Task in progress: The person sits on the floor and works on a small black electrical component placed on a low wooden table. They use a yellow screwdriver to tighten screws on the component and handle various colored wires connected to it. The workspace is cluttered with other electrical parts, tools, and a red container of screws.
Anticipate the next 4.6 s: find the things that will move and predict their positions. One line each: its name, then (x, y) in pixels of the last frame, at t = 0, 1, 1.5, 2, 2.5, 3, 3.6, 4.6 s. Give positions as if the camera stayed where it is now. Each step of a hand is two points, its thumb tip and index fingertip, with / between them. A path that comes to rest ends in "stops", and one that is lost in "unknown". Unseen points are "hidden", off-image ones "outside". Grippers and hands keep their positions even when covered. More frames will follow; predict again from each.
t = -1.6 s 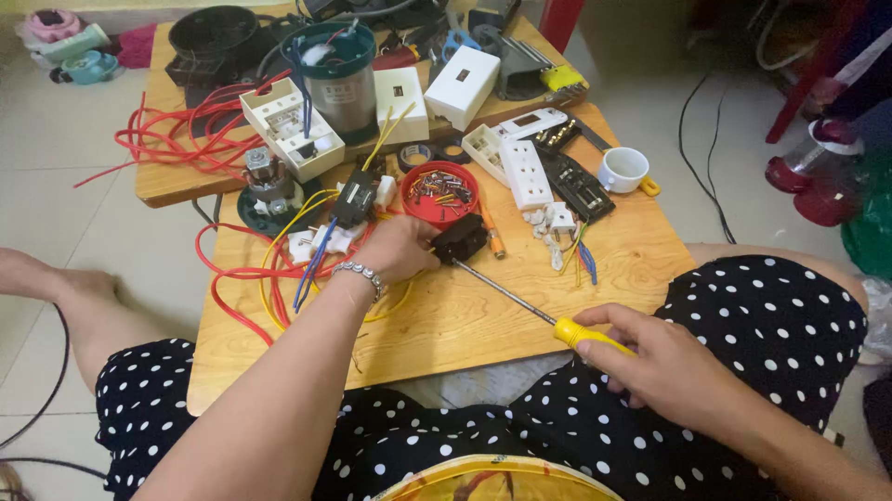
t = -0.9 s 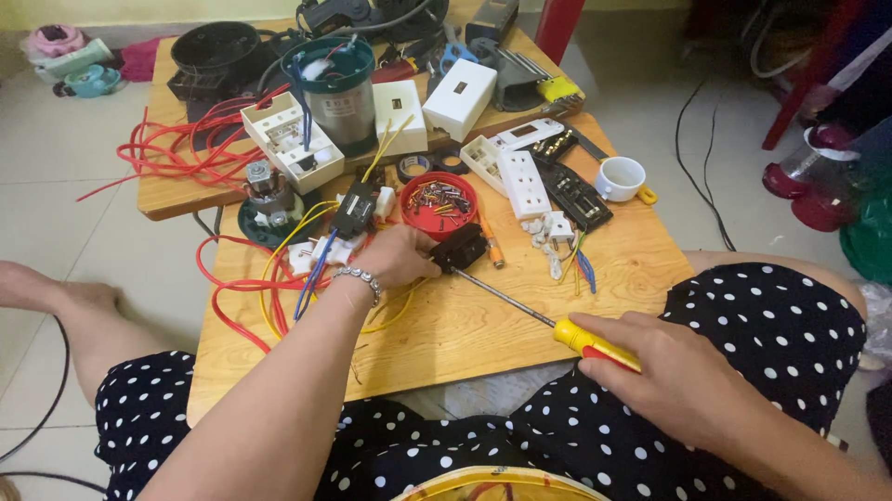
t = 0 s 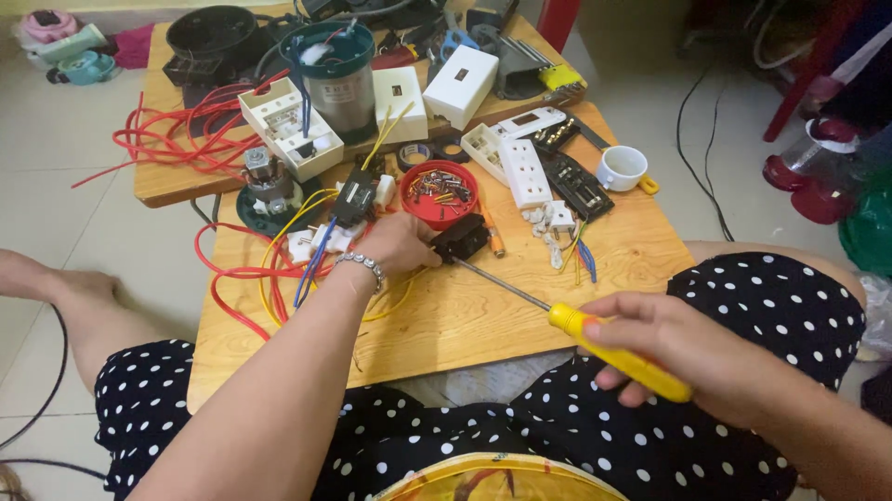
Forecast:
right hand: (594, 332)/(577, 324) (598, 329)/(582, 318) (601, 356)/(594, 318) (602, 358)/(590, 325) (594, 369)/(591, 317) (597, 313)/(590, 345) (575, 348)/(577, 323) (581, 362)/(572, 335)

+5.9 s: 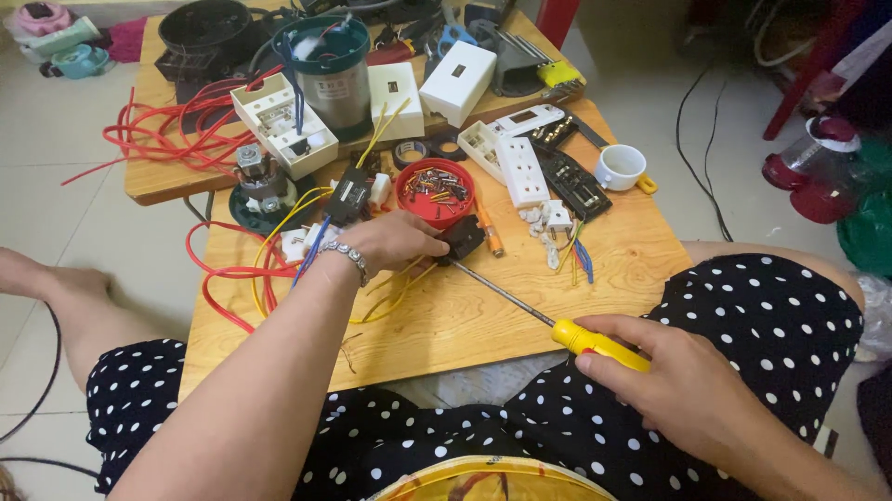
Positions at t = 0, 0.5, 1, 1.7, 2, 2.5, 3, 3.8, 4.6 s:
yellow-handled screwdriver: (567, 333) (559, 336) (562, 335) (560, 344) (556, 349) (546, 349) (607, 327) (520, 231) (509, 233)
black circuit breaker with yellow wires: (461, 238) (454, 238) (451, 241) (451, 235) (448, 240) (442, 241) (422, 223) (409, 207) (463, 289)
left hand: (442, 249)/(444, 255) (437, 258)/(431, 247) (431, 262)/(431, 247) (433, 258)/(434, 249) (430, 264)/(432, 249) (423, 263)/(424, 244) (409, 250)/(411, 231) (403, 229)/(407, 226) (444, 263)/(451, 235)
right hand: (586, 365)/(581, 334) (577, 373)/(577, 329) (583, 345)/(568, 344) (587, 352)/(567, 360) (588, 347)/(570, 382) (582, 350)/(561, 385) (641, 326)/(621, 353) (515, 258)/(527, 225) (472, 319)/(472, 280)

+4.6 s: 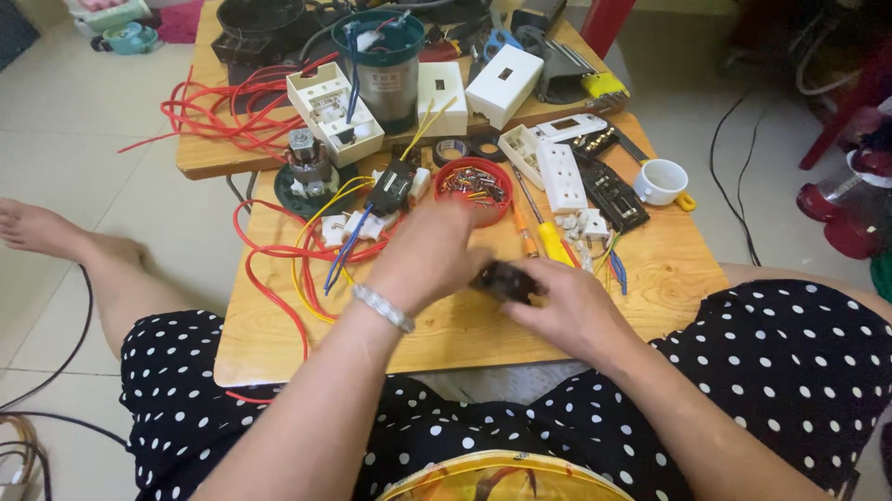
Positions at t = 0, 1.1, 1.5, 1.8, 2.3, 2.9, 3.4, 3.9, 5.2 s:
black circuit breaker with yellow wires: (505, 283) (450, 225) (456, 223) (457, 226) (466, 231) (483, 234) stops
small orange tester screwdriver: (523, 227) (518, 215) (528, 258) (506, 278) (496, 269) (507, 278) (505, 280) (502, 280) (509, 282)
left hand: (488, 255)/(495, 229) (427, 214)/(465, 228) (436, 213)/(455, 231) (433, 204)/(450, 226) (446, 207)/(458, 226) (462, 221)/(475, 213) (462, 224)/(472, 216) (463, 224)/(473, 213) (465, 230)/(477, 211)
right hand: (509, 313)/(511, 275) (515, 236)/(532, 233) (549, 277)/(542, 262) (524, 292)/(519, 283) (505, 282)/(502, 279) (519, 277)/(503, 284) (509, 293)/(502, 281) (512, 291)/(501, 283) (522, 292)/(509, 292)

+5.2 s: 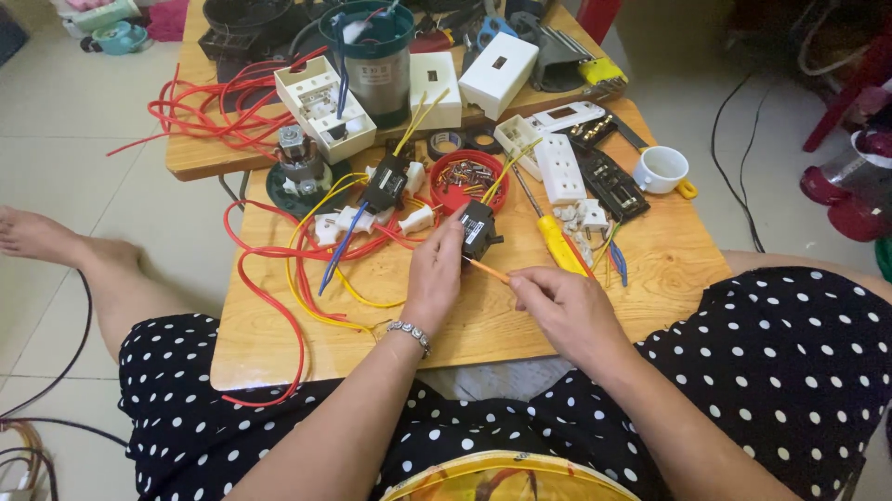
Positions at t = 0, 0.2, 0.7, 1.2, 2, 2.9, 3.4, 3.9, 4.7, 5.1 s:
black circuit breaker with yellow wires: (477, 231) (475, 231) (474, 232) (476, 230) (455, 226) (459, 227) (463, 227) stops
left hand: (459, 226)/(471, 206) (458, 227)/(470, 205) (459, 227)/(469, 205) (462, 228)/(472, 203) (429, 207)/(445, 220) (432, 212)/(454, 219) (438, 219)/(459, 220) (434, 219)/(455, 219) (439, 218)/(456, 210) (438, 219)/(454, 211)
right hand: (519, 289)/(506, 288) (512, 299)/(507, 276) (517, 282)/(515, 308) (523, 289)/(514, 288) (513, 287)/(507, 272) (499, 290)/(496, 288) (495, 284)/(486, 295) (500, 288)/(488, 279) (502, 289)/(492, 279) (505, 290)/(495, 278)

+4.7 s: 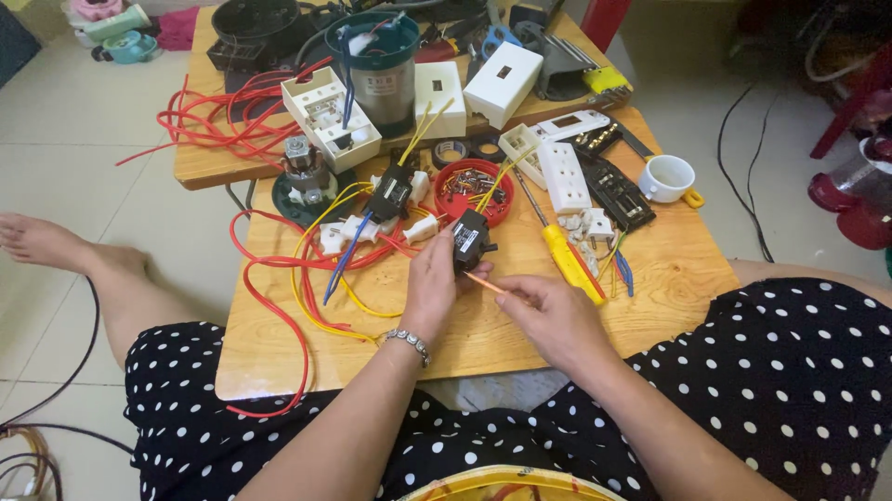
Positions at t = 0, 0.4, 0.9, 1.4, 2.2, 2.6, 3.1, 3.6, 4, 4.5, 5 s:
small orange tester screwdriver: (502, 292) (502, 291) (504, 292) (503, 294) (505, 295) (511, 286) (525, 304) stops
short blue wire: (624, 274) (624, 274) (624, 274) (624, 274) (624, 274) (624, 274) (633, 278) (640, 281) (626, 254) hidden hidden
short green and blue wire scraps: (615, 262) (615, 262) (615, 262) (615, 262) (615, 262) (615, 262) (615, 249) (637, 274) (638, 260) (640, 244) (640, 246)
right hand: (507, 303)/(496, 293) (510, 305)/(500, 293) (506, 305)/(497, 290) (504, 310)/(497, 292) (514, 315)/(505, 297) (525, 297)/(523, 280) (593, 271)/(619, 273) (645, 263)/(643, 253) (638, 272)/(629, 264) (633, 275)/(637, 272) (640, 271)/(639, 274)

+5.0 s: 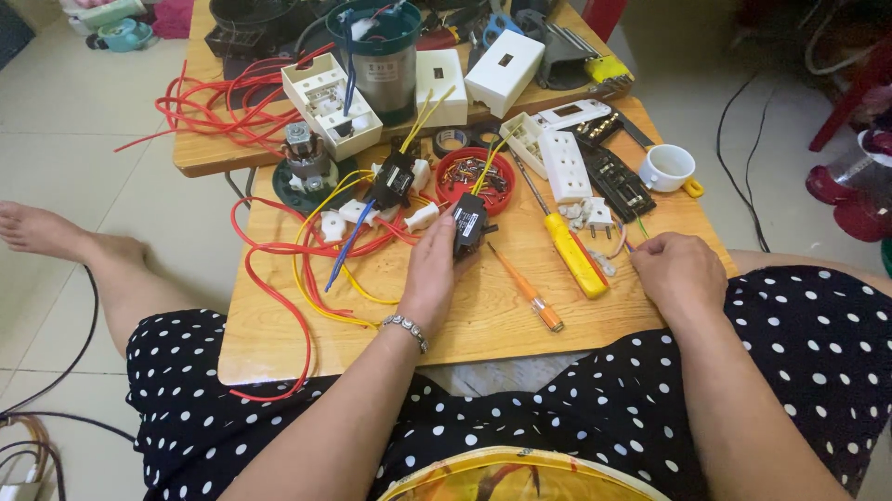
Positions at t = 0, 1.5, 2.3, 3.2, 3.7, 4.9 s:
short blue wire: hidden (627, 240) (653, 231) (513, 268) (517, 268) (471, 282)
short yellow wire: hidden (645, 223) (655, 231) (511, 273) (493, 272) (493, 272)
short green and blue wire scraps: (644, 231) hidden hidden (664, 261) stops
left hand: (448, 218)/(459, 199) (451, 216)/(460, 197) (454, 217)/(467, 204) (422, 210)/(455, 213) (425, 209)/(456, 213) (438, 210)/(444, 200)
right hand: (643, 257)/(641, 259) (633, 258)/(644, 252) (658, 232)/(646, 225) (526, 289)/(525, 269) (532, 284)/(528, 273) (475, 290)/(476, 291)

